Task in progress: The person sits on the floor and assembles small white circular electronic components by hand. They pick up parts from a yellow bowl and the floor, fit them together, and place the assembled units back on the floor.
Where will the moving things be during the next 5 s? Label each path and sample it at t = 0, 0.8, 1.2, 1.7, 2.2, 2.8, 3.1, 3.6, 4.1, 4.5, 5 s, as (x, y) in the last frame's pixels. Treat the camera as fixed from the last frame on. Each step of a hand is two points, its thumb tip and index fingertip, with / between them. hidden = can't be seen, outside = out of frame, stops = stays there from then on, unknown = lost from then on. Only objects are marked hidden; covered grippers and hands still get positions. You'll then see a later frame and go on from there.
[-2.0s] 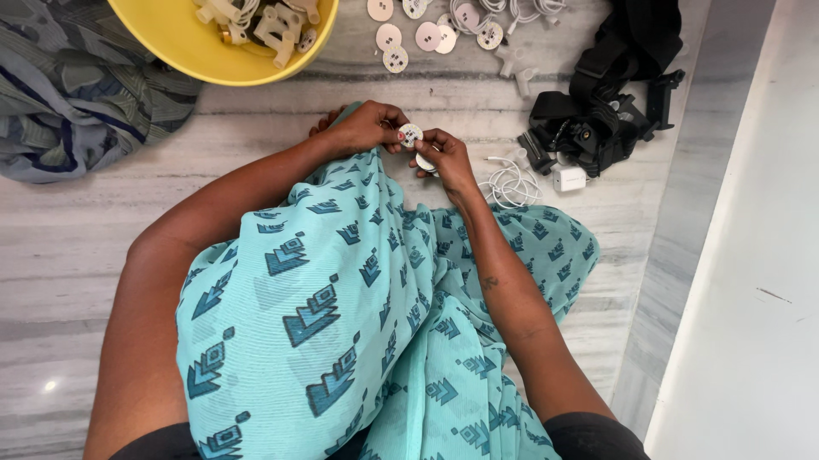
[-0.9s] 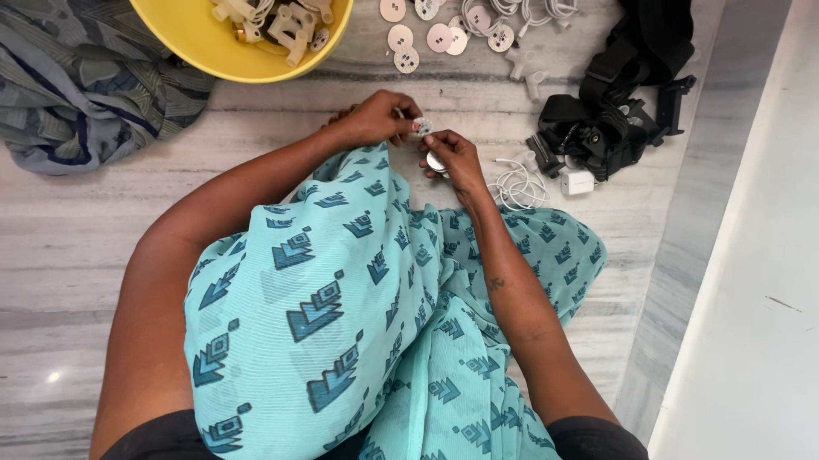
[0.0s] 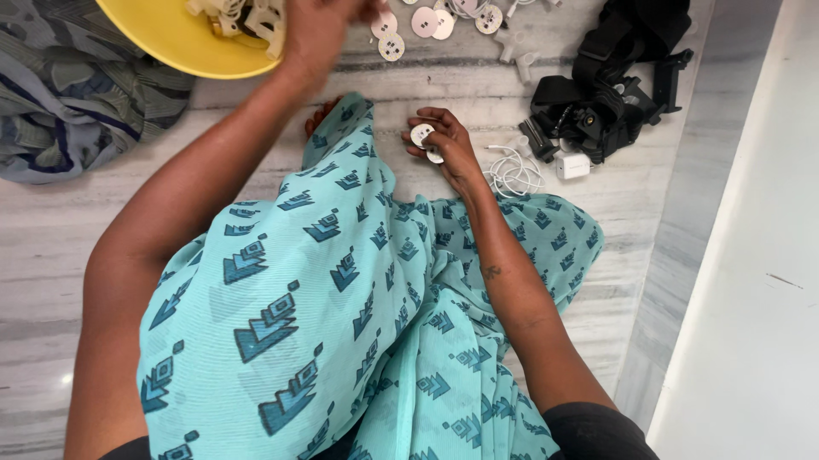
white round circuit disc: (422, 135) (414, 124) (413, 121) (411, 122) (410, 120) (411, 121) (411, 122) (412, 122) (412, 123) (413, 120) hidden
left hand: outside (407, 115)/(408, 120) (407, 115)/(408, 122) (405, 115)/(405, 123) (404, 113)/(405, 122) (405, 114)/(406, 122) stops

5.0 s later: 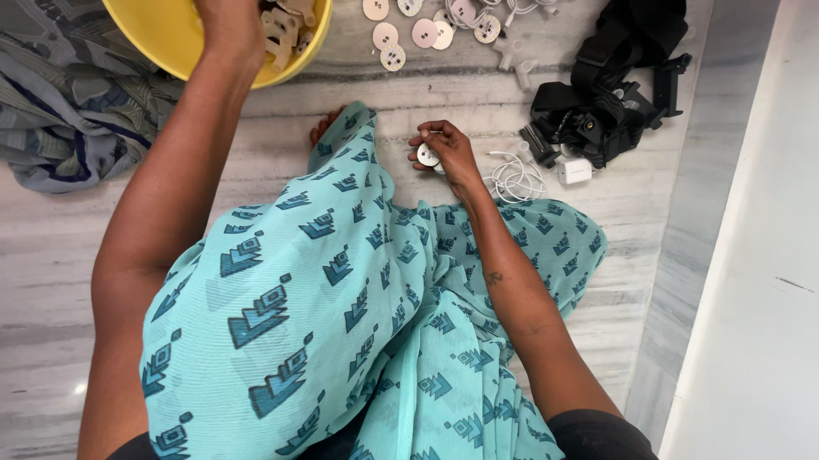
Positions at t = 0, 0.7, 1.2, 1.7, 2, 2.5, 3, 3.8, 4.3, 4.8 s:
white round circuit disc: (427, 153) (429, 150) (431, 126) (392, 140) (381, 149) (396, 151) (400, 142) (396, 143) (397, 140) (401, 133)
white round circuit disc: hidden (441, 164) (441, 135) hidden hidden hidden hidden hidden (421, 139) hidden
white round circuit disc: (393, 57) (393, 57) (393, 57) (393, 57) (393, 57) (411, 47) (413, 83) stops
right hand: (424, 132)/(420, 129) (426, 136)/(425, 126) (447, 99)/(437, 92) (387, 68)/(403, 31) outside (413, 36)/(411, 4) (455, 99)/(460, 85) (412, 146)/(416, 142) (432, 136)/(434, 135) (418, 138)/(428, 153)

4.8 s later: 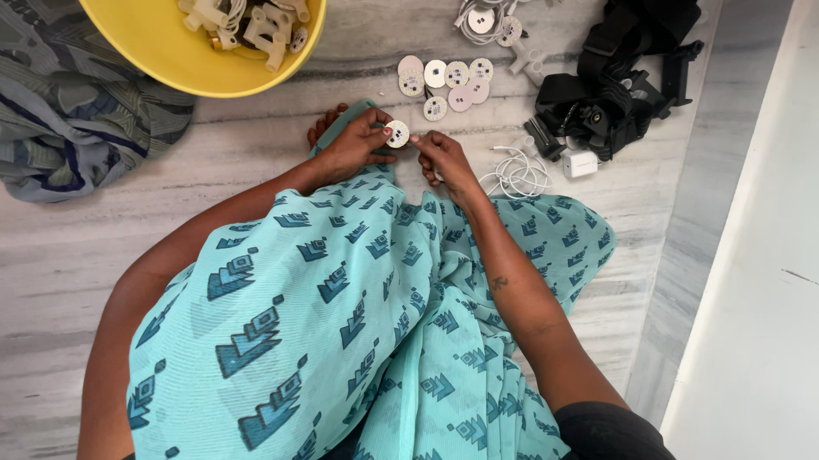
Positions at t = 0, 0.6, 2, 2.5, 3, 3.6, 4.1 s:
right hand: (413, 138)/(424, 153) (414, 137)/(414, 141) (407, 138)/(408, 141) (413, 129)/(408, 139) (420, 126)/(418, 124) (408, 150)/(407, 114) (403, 165)/(408, 105)

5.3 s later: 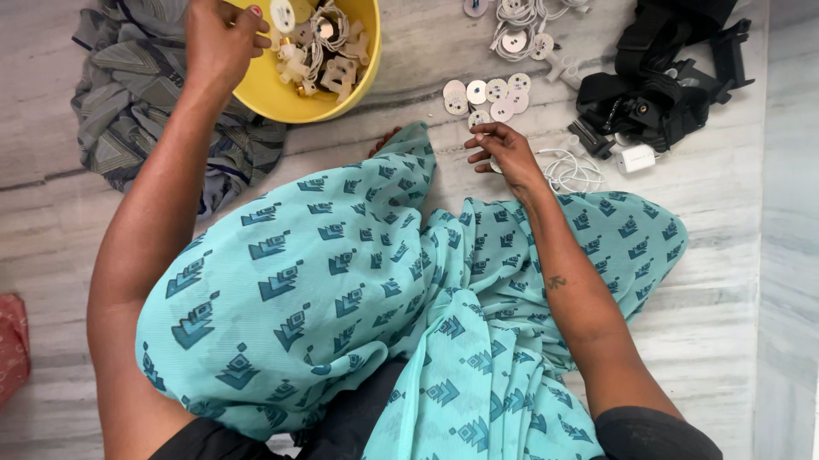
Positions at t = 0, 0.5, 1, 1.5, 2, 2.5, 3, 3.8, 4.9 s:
white round circuit disc: (496, 164) (527, 142) (590, 113) (496, 106) (482, 120) hidden hidden hidden hidden
pinkish round circuit disc: (502, 111) (502, 111) (502, 111) (502, 111) (545, 111) (522, 107) (497, 113) (497, 107) (485, 116)
right hand: (479, 136)/(473, 132) (529, 137)/(537, 103) (589, 118)/(594, 90) (506, 119)/(499, 100) (551, 108)/(560, 90) (536, 104)/(539, 95) (516, 103)/(514, 97) (515, 105)/(516, 104) (493, 119)/(499, 116)

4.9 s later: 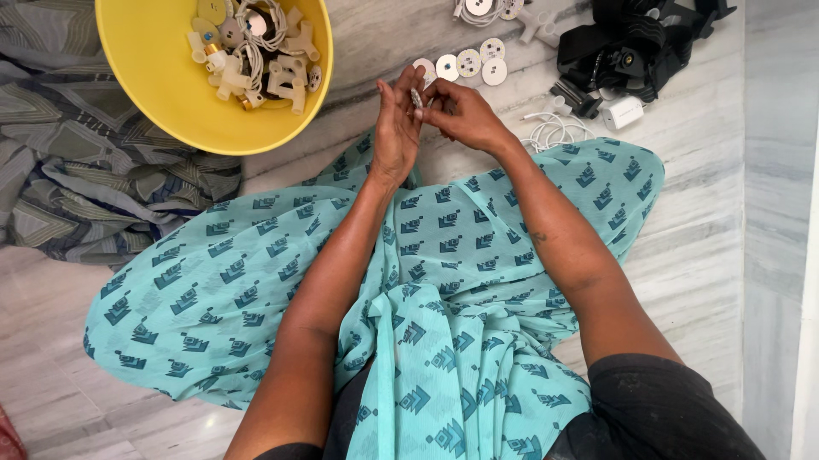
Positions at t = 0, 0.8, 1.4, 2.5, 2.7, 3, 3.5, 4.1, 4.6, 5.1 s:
white round circuit disc: (439, 109) (439, 109) (439, 109) (439, 109) (439, 109) (455, 98) (442, 82) (486, 74) hidden hidden
pinkish round circuit disc: (494, 72) (494, 72) (494, 72) (494, 72) (494, 72) (494, 72) hidden hidden (493, 69) (442, 91)
left hand: (376, 86)/(410, 67) (403, 89)/(418, 91) (408, 91)/(421, 92) (400, 93)/(409, 93) (398, 91)/(408, 91) (399, 90)/(410, 90) (398, 89)/(409, 92) (388, 84)/(404, 100) (400, 83)/(403, 106) (426, 97)/(432, 102)
right hand: (417, 115)/(426, 107) (430, 93)/(434, 101) (430, 93)/(436, 102) (481, 62)/(485, 57) (455, 95)/(469, 74) (446, 108)/(466, 83) (451, 75)/(455, 82) (491, 54)/(494, 53) (492, 83)/(512, 60) (457, 93)/(457, 85)

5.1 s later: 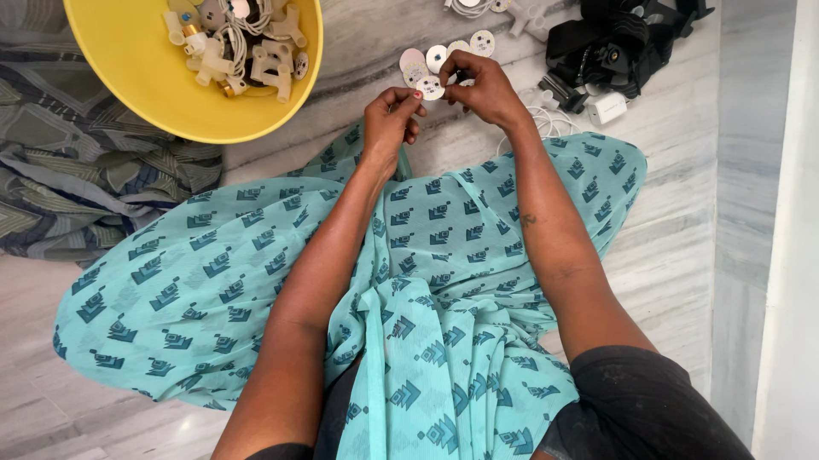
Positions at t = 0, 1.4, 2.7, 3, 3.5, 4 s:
pinkish round circuit disc: (430, 87) (425, 90) (419, 102) (403, 118) hidden hidden
white round circuit disc: (482, 43) (482, 43) (486, 46) (476, 60) (443, 74) (429, 93)
left hand: (415, 93)/(420, 98) (415, 91)/(421, 100) (406, 90)/(405, 89) (415, 96)/(407, 86) (415, 91)/(421, 90) (417, 93)/(423, 98)
right hand: (445, 89)/(446, 81) (435, 86)/(437, 86) (481, 62)/(493, 29) (473, 69)/(492, 52) (451, 65)/(455, 64) (434, 84)/(438, 82)

